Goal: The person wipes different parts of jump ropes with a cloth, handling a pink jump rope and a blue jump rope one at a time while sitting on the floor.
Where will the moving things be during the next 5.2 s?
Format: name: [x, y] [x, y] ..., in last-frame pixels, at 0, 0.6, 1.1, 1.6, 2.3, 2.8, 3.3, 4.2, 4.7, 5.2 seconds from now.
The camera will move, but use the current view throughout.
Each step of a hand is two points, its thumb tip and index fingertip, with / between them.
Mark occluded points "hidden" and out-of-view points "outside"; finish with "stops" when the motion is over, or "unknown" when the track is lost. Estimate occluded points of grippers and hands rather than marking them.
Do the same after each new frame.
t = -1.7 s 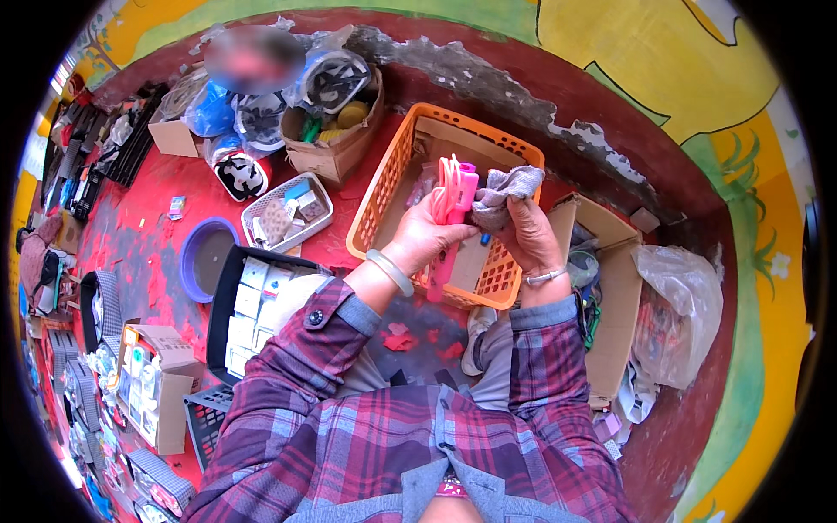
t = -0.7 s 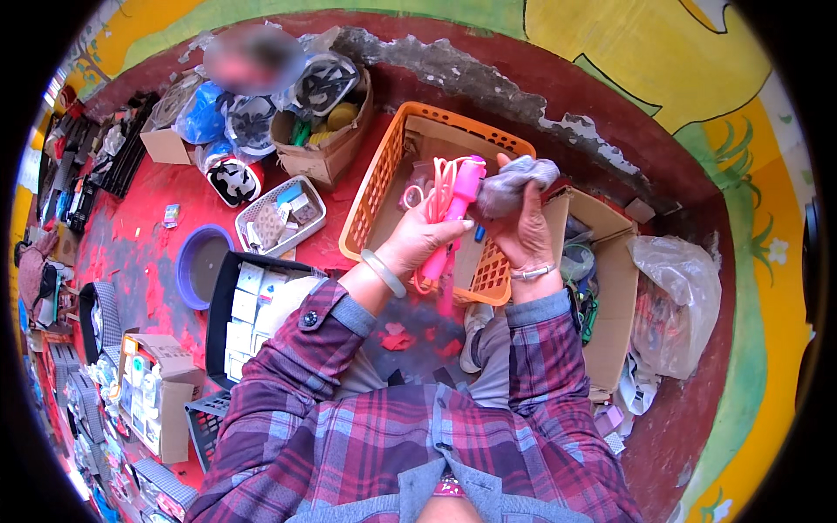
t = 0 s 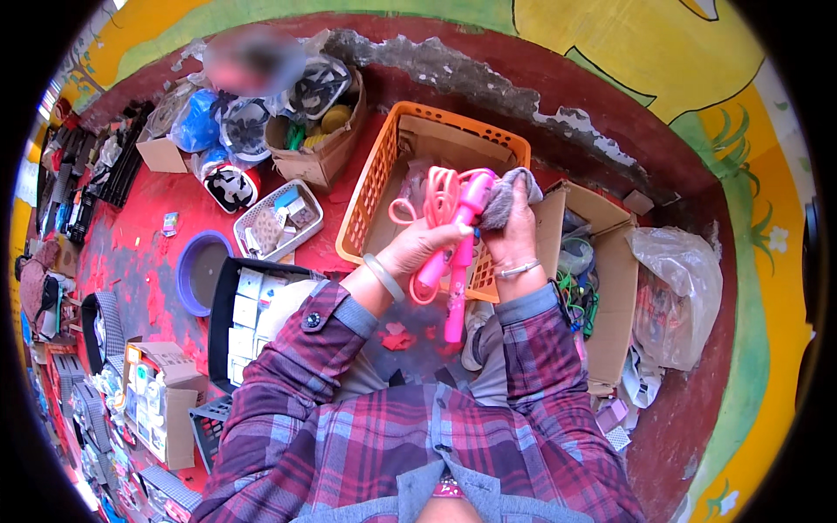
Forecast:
pink jump rope: [451, 225] [456, 233] [438, 230] [428, 236] [422, 218] [423, 211] [420, 205] [357, 177] [395, 193] [397, 192]
grey cloth: [507, 196] [503, 186] [528, 188] [460, 210] [484, 192] [437, 237] [433, 236] [471, 241] [427, 197] [432, 233]
left hand: [466, 229]/[472, 224] [462, 206]/[473, 215] [428, 191]/[440, 203] [442, 206]/[452, 198] [423, 184]/[435, 198] [426, 186]/[443, 197] [437, 190]/[436, 190] [341, 143]/[345, 145] [405, 172]/[406, 165] [395, 164]/[397, 159]
right hand: [526, 175]/[502, 175] [501, 178]/[494, 171] [532, 169]/[521, 164] [442, 231]/[453, 168] [471, 221]/[468, 175] [445, 228]/[448, 192] [441, 224]/[457, 176] [475, 223]/[472, 214] [431, 220]/[441, 182] [437, 227]/[437, 200]

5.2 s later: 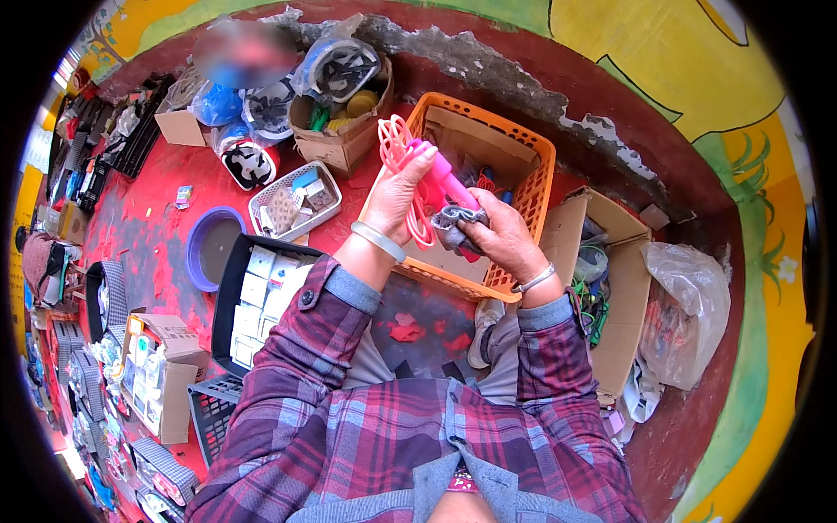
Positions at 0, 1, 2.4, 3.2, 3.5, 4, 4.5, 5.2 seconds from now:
pink jump rope: [425, 180] [474, 218] [465, 224] [455, 215] [461, 230] [469, 245] [465, 223] [446, 205]
grey cloth: [456, 226] [509, 192] [487, 207] [539, 185] [525, 182] [522, 203] [541, 190] [487, 214]
left hand: [426, 152]/[428, 148] [502, 233]/[501, 206] [485, 248]/[488, 228] [465, 210]/[489, 198] [470, 220]/[503, 224] [485, 222]/[502, 234] [472, 221]/[495, 207] [455, 184]/[468, 178]
right hand: [463, 220]/[464, 193] [521, 185]/[507, 171] [517, 183]/[501, 164] [586, 175]/[545, 158] [577, 184]/[533, 151] [534, 189]/[519, 167] [570, 174]/[551, 165] [486, 215]/[481, 187]

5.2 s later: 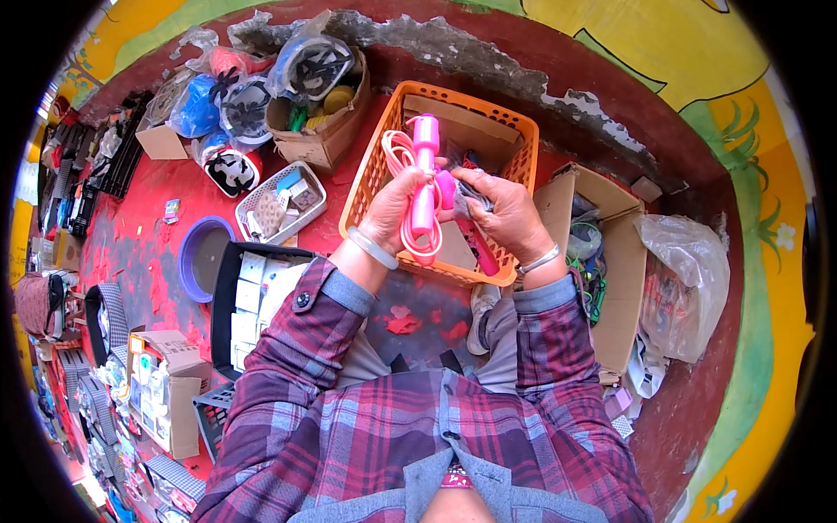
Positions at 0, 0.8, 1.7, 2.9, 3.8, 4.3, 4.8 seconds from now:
pink jump rope: [425, 194] [421, 181] [422, 178] [404, 152] [403, 170] [405, 164] [407, 165]
grey cloth: [468, 199] [468, 213] [458, 208] [455, 220] [480, 238] [461, 241] [465, 243]
left hand: [431, 171]/[446, 164] [428, 170]/[435, 155] [430, 167]/[438, 166] [448, 171]/[433, 151] [386, 147]/[387, 139] [401, 159]/[405, 144] [412, 157]/[438, 146]
right hand: [467, 200]/[459, 172] [451, 216]/[445, 187] [448, 205]/[463, 174] [438, 209]/[450, 182] [461, 210]/[451, 190] [443, 211]/[447, 195] [440, 214]/[447, 199]

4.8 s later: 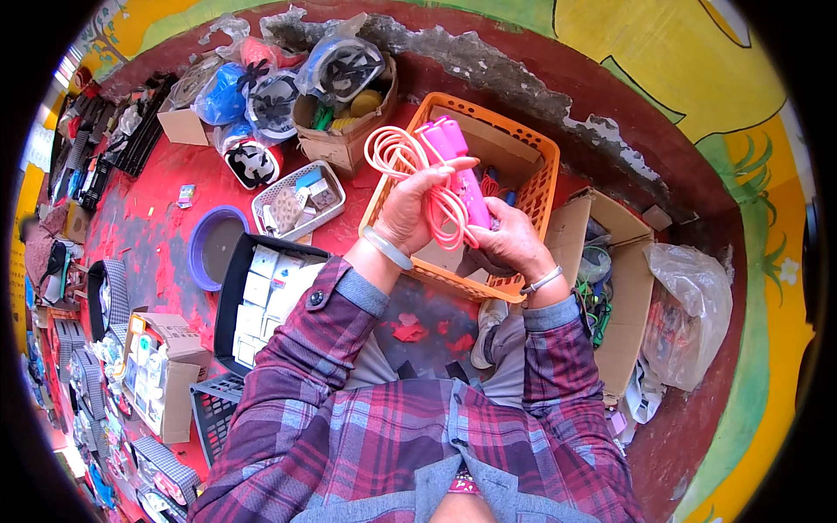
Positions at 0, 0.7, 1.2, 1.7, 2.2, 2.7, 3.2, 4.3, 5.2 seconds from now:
pink jump rope: [438, 177] [435, 181] [465, 192] [477, 187] [466, 188] [469, 201] [456, 192] [468, 204] [465, 197]
grey cloth: [485, 258] [494, 250] [508, 258] [519, 253] [510, 255] [517, 254] [535, 216] [504, 244] [491, 255]
left hand: [446, 169]/[470, 161] [439, 166]/[463, 163] [473, 183]/[483, 179] [464, 176]/[472, 172] [472, 186]/[480, 178] [476, 191]/[487, 187] [470, 193]/[476, 183] [485, 207]/[489, 207] [470, 181]/[483, 187]
right hand: [464, 227]/[471, 213] [482, 213]/[477, 211] [496, 211]/[492, 217] [521, 204]/[510, 209] [500, 214]/[494, 224] [511, 204]/[497, 215] [572, 195]/[553, 162] [489, 216]/[492, 181] [481, 217]/[486, 172]

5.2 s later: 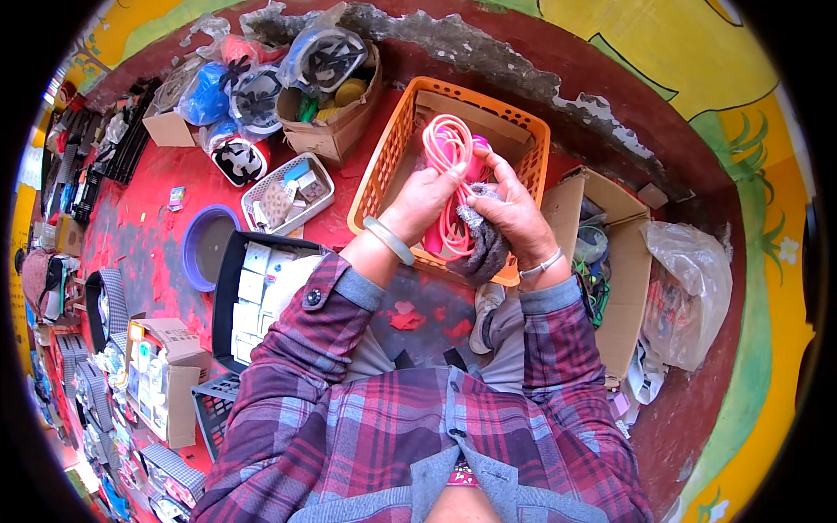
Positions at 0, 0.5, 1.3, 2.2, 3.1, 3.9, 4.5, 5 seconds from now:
pink jump rope: [452, 180] [430, 172] [405, 147] [468, 203] [449, 242] [471, 254] [491, 238] [500, 240]
grey cloth: [481, 238] [464, 237] [437, 187] [537, 182] [486, 222] [507, 187] [541, 172] [551, 173]
left hand: [456, 164]/[471, 169] [421, 143]/[435, 136] [410, 135]/[427, 142] [476, 212]/[481, 206] [471, 245]/[472, 246] [494, 224]/[501, 234] [498, 216]/[505, 232] [509, 234]/[522, 226]
right hand: [470, 200]/[473, 154] [455, 208]/[454, 167] [436, 211]/[427, 183] [572, 177]/[558, 132] [485, 227]/[470, 187] [518, 160]/[506, 165] [566, 154]/[549, 150] [581, 159]/[562, 147]

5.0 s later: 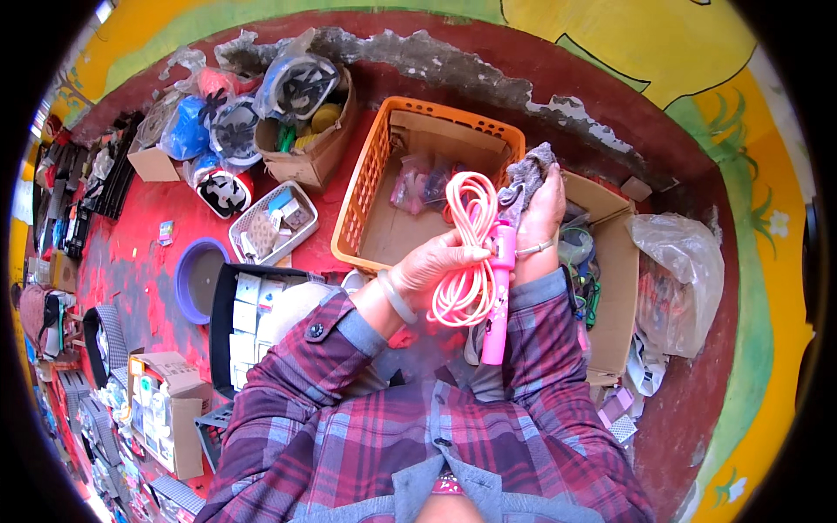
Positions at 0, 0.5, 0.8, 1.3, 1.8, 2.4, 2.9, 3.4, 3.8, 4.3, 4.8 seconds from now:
pink jump rope: [475, 255] [441, 213] [436, 182] [447, 198] [422, 188] [420, 177] [427, 195] [421, 199] [420, 195] [432, 192] [434, 200]
grey cloth: [524, 180] [506, 190] [452, 189] [479, 207] [526, 191] [445, 187] [479, 219] [443, 201] [469, 204] [472, 214] [472, 215]
left hand: [482, 248]/[497, 239] [456, 214]/[458, 203] [458, 207]/[456, 187] [464, 218]/[460, 204] [437, 199]/[428, 189] [438, 210]/[437, 192] [433, 209]/[427, 197] [441, 214]/[438, 200] [432, 213]/[428, 200] [436, 226]/[439, 215] [454, 231]/[448, 222]
right hand: [553, 164]/[532, 154] [528, 163]/[519, 141] [441, 195]/[475, 154] [484, 174]/[487, 160] [547, 157]/[545, 151] [453, 210]/[438, 179] [488, 215]/[470, 188] [462, 205]/[443, 186] [476, 199]/[466, 172] [467, 218]/[462, 169] [463, 208]/[459, 194]

